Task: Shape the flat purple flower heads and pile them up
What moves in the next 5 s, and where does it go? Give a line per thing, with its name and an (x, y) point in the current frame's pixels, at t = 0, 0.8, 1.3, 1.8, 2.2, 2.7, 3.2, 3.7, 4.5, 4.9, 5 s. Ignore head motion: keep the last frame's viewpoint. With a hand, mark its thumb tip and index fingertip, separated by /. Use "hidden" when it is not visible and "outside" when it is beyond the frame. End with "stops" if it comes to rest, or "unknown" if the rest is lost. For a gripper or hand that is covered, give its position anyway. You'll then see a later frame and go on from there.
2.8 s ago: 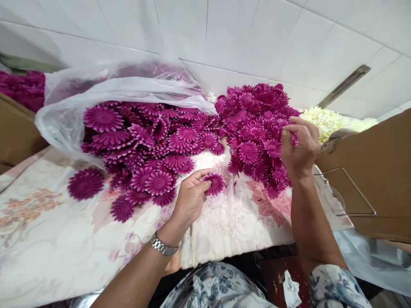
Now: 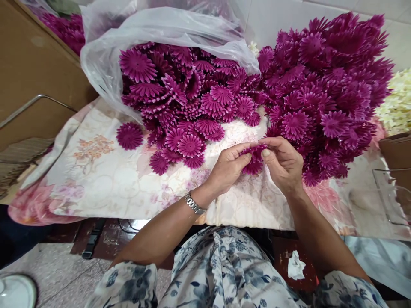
purple flower head stack: (254, 159) (251, 165) (247, 163) (247, 178) (250, 175) (266, 163) (265, 160) (258, 162) stops
purple flower head: hidden hidden (275, 146) (281, 158) (285, 162) (361, 121) outside hidden hidden hidden hidden
left hand: (257, 156)/(264, 147) (258, 155)/(255, 157) (252, 151)/(248, 153) (264, 166)/(263, 164) (273, 175)/(263, 177) (258, 165)/(252, 170) (258, 162)/(252, 168) (260, 162)/(256, 168) (252, 161)/(258, 155) (252, 162)/(258, 154) (252, 162)/(255, 158)
right hand: (263, 151)/(260, 143) (258, 155)/(258, 151) (281, 141)/(282, 161) (293, 143)/(277, 156) (289, 152)/(277, 160) (366, 118)/(359, 114) outside (263, 158)/(262, 158) (295, 141)/(296, 130) (260, 160)/(260, 160) (258, 163)/(258, 159)

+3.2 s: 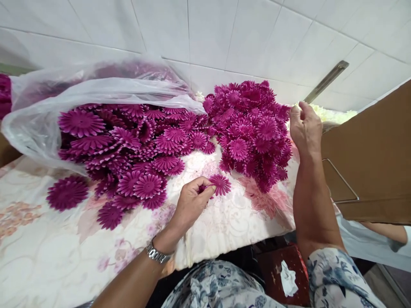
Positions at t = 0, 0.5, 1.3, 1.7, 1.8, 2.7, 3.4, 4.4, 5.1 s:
purple flower head stack: (220, 184) (213, 188) (215, 190) (212, 187) (214, 187) (221, 188) (216, 187) (272, 147) hidden
left hand: (214, 187)/(210, 194) (215, 188)/(212, 194) (210, 188)/(212, 182) (210, 189)/(212, 181) (210, 188)/(212, 184) (223, 192)/(216, 191) (209, 190)/(210, 189) (212, 189)/(219, 188) (136, 195)/(141, 190)
right hand: (294, 109)/(290, 109) (216, 183)/(217, 183) (234, 165)/(235, 156) (215, 185)/(217, 184) (214, 188)/(214, 185) (222, 180)/(233, 193) (231, 181)/(229, 166) (269, 146)/(263, 143) (194, 195)/(188, 193)

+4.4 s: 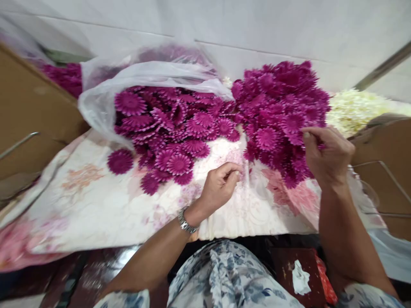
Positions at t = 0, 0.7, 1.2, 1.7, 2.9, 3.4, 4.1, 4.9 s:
flat purple flower head: hidden hidden hidden hidden hidden (212, 176) (222, 176) (226, 177)
left hand: (238, 174)/(244, 173) (171, 169)/(174, 165) (153, 136)/(155, 131) (163, 169)/(167, 156) (176, 145)/(177, 130) (187, 182)/(195, 173) (220, 152)/(228, 166) (226, 155)/(228, 179)
right hand: (307, 136)/(299, 132) (219, 177)/(214, 174) (217, 181)/(213, 181) (218, 178)/(214, 177) (188, 172)/(190, 172) (221, 182)/(218, 179) (360, 204)/(368, 190) (340, 197)/(337, 195)

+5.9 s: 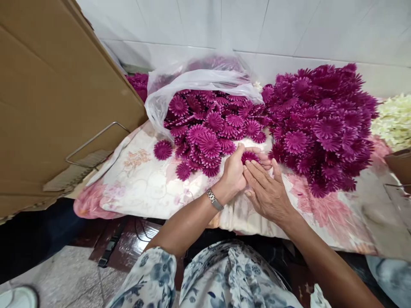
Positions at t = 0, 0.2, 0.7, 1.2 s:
left hand: (242, 143)/(258, 150) (241, 143)/(257, 148) (245, 146)/(255, 152) (235, 141)/(249, 155)
right hand: (246, 190)/(244, 170) (248, 185)/(249, 162) (248, 193)/(241, 172) (239, 196)/(236, 169)

